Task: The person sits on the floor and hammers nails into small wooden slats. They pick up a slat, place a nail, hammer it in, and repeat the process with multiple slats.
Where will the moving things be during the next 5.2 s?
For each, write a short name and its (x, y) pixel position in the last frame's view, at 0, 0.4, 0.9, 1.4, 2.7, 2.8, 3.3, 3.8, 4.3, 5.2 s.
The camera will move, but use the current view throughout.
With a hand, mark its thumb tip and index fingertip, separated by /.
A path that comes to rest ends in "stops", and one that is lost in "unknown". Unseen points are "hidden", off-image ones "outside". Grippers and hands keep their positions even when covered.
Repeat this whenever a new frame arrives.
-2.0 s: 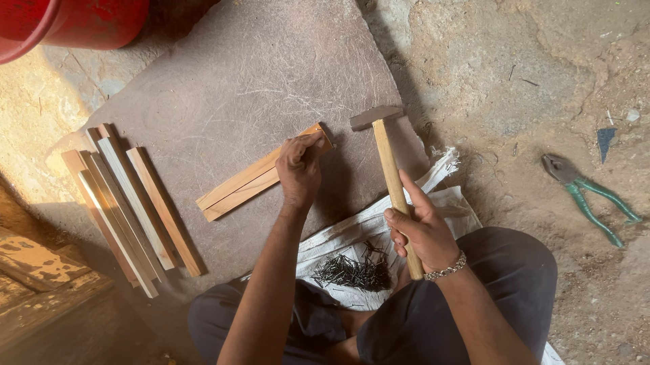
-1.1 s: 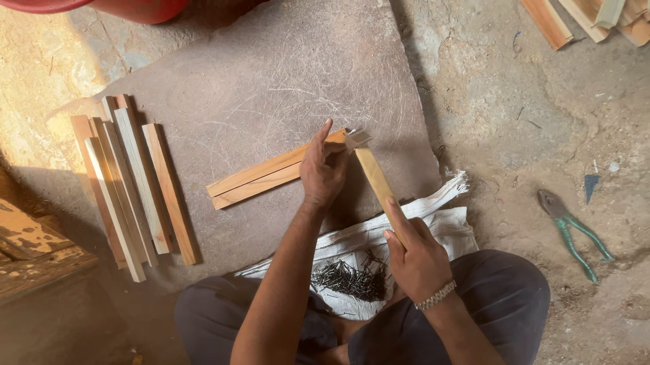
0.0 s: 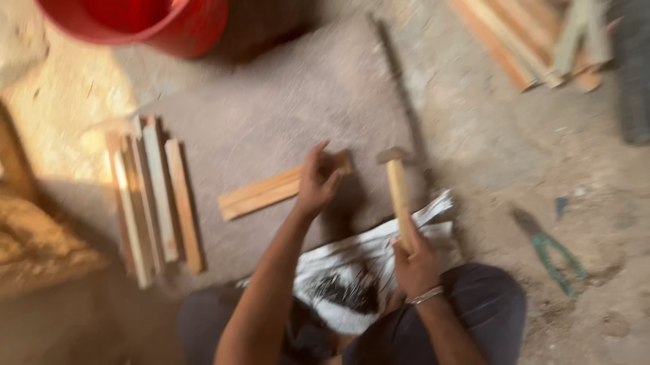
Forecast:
wooden-handled hammer: (398, 193) (378, 199) (409, 198) (415, 198) (391, 204) (392, 202) (400, 203) (403, 204) (403, 206) (376, 194)
joined pair of wooden slats: (284, 187) (280, 190) (299, 191) (294, 192) (290, 195) stops
left hand: (337, 174)/(326, 144) (294, 192)/(289, 169) (281, 185)/(246, 180) (317, 200)/(313, 171) (368, 296)/(367, 294) (368, 291)/(364, 288) (358, 235)/(357, 231) (341, 171)/(339, 164) (339, 166)/(337, 164) (344, 170)/(323, 144)
right hand: (391, 240)/(408, 211) (370, 239)/(387, 205) (396, 228)/(414, 196) (403, 229)/(421, 197) (385, 237)/(398, 200) (384, 235)/(398, 199) (391, 231)/(405, 198) (393, 232)/(408, 199) (395, 233)/(409, 200) (384, 239)/(390, 208)

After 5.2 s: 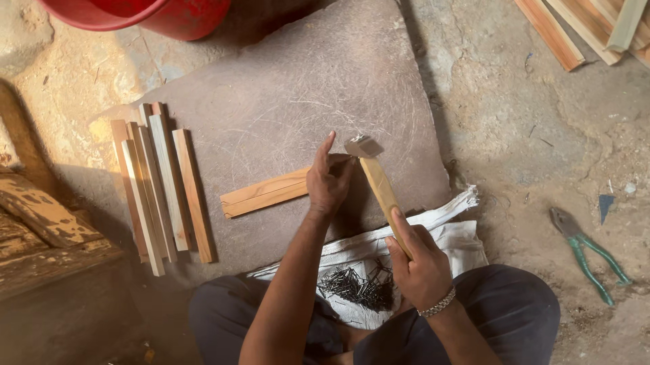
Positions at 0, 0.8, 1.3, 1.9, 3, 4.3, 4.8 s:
wooden-handled hammer: (382, 193) (391, 192) (399, 209) (404, 223) (414, 217) (383, 207) (390, 203)
left hand: (351, 163)/(330, 135) (346, 163)/(320, 131) (335, 164)/(324, 136) (356, 308)/(357, 306) (348, 178)/(352, 173) (353, 173)/(340, 150) (357, 174)/(327, 145)
right hand: (388, 241)/(396, 208) (392, 241)/(404, 210) (399, 260)/(414, 226) (392, 254)/(414, 217) (400, 250)/(421, 212) (387, 254)/(396, 220) (388, 254)/(401, 225)

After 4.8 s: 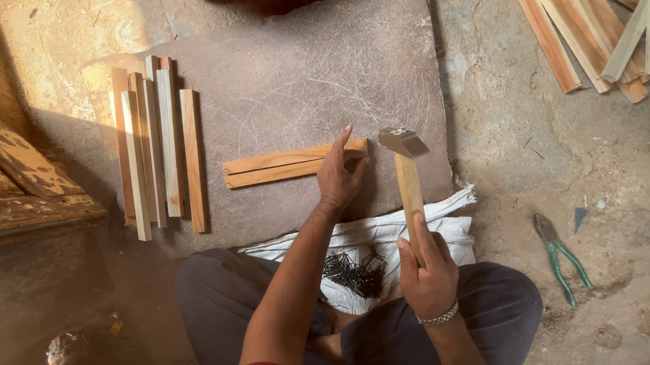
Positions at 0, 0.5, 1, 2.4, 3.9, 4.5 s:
wooden-handled hammer: (410, 193) (420, 195) (427, 220) (428, 202) (444, 215) (447, 214)
joined pair of wooden slats: (296, 164) (301, 168) (308, 169) outside stops
orange-brown wooden slat: (193, 160) (193, 160) (193, 160) (193, 160) (276, 155) (322, 160)
pale-sided wooden slat: (170, 143) (170, 143) (170, 143) (170, 143) (170, 143) (173, 159)
left hand: (368, 162)/(345, 129) (359, 166)/(347, 131) (353, 175)/(351, 146) (354, 178)/(346, 155) (274, 167)/(271, 165) (178, 172)/(174, 171)
right hand: (401, 241)/(419, 215) (405, 242)/(426, 219) (410, 249)/(432, 220) (415, 227)/(426, 211) (435, 227)/(445, 206) (435, 228)/(449, 204)

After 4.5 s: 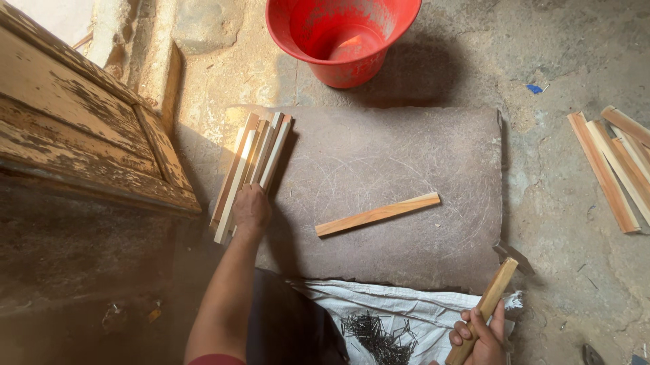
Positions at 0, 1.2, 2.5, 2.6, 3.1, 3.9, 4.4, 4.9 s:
wooden-handled hammer: (490, 299) (473, 292) (452, 283) (453, 287) (455, 292) (456, 285) (462, 278) (466, 275)
orange-brown wooden slat: (378, 214) (374, 216) (368, 214) (368, 217) (359, 221) (367, 211) stops
pale-sided wooden slat: (263, 177) (374, 228) (367, 225) (368, 229) (359, 234) (366, 223) stops
left hand: (261, 189)/(258, 187) (363, 237)/(372, 210) (365, 237)/(371, 209) (364, 237)/(371, 208) (373, 258)/(376, 230) (384, 346)/(391, 341) (405, 278)/(407, 273) (420, 222)/(422, 221)
right hand: (475, 309)/(492, 291) (457, 311)/(481, 291) (441, 305)/(461, 281) (441, 305)/(461, 281) (448, 303)/(463, 281) (446, 302)/(463, 280) (451, 296)/(468, 276) (454, 294)/(469, 273)

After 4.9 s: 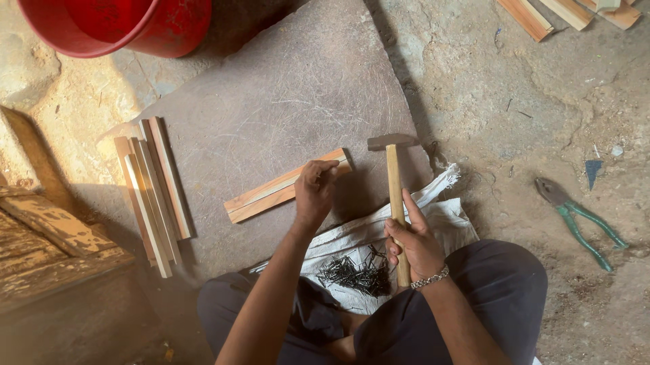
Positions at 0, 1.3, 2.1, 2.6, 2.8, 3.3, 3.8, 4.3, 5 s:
handful of small nails: hidden hidden hidden hidden hidden (351, 288) (353, 279) (318, 182) (303, 127)
left hand: (333, 169)/(335, 166) (375, 147)/(369, 126) (364, 291)/(361, 281) (370, 303)/(372, 282) (368, 299)/(370, 281) (361, 290)/(362, 286) (358, 268)/(361, 278) (307, 166)/(315, 177) (286, 107)/(288, 109)

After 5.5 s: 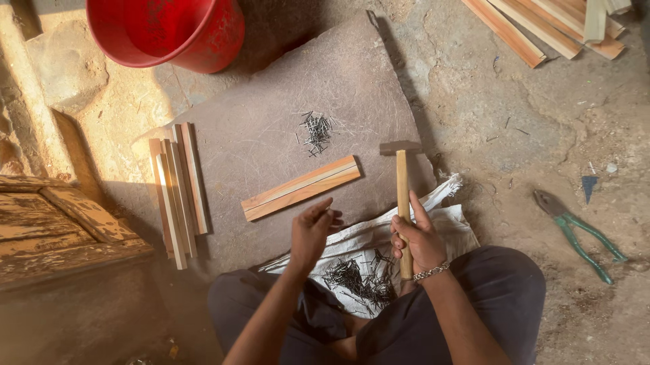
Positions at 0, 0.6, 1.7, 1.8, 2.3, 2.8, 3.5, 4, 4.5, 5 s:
wooden-handled hammer: (403, 198) (404, 200) (405, 195) (405, 194) (373, 182) (378, 176) (401, 194) (400, 192) (396, 201) (403, 212)
left hand: (328, 213)/(333, 202) (343, 201)/(347, 197) (347, 156)/(349, 154) (350, 159)/(351, 155) (350, 161)/(331, 131) (350, 161)/(325, 130) (303, 145)/(303, 146) (306, 150)/(305, 156) (341, 184)/(340, 175) (349, 173)/(349, 171)
right hand: (396, 220)/(410, 192) (396, 221)/(410, 194) (396, 221)/(414, 193) (390, 225)/(410, 194) (376, 224)/(383, 191) (381, 220)/(386, 187) (392, 231)/(408, 199) (388, 229)/(408, 197) (389, 236)/(404, 201) (393, 242)/(412, 208)

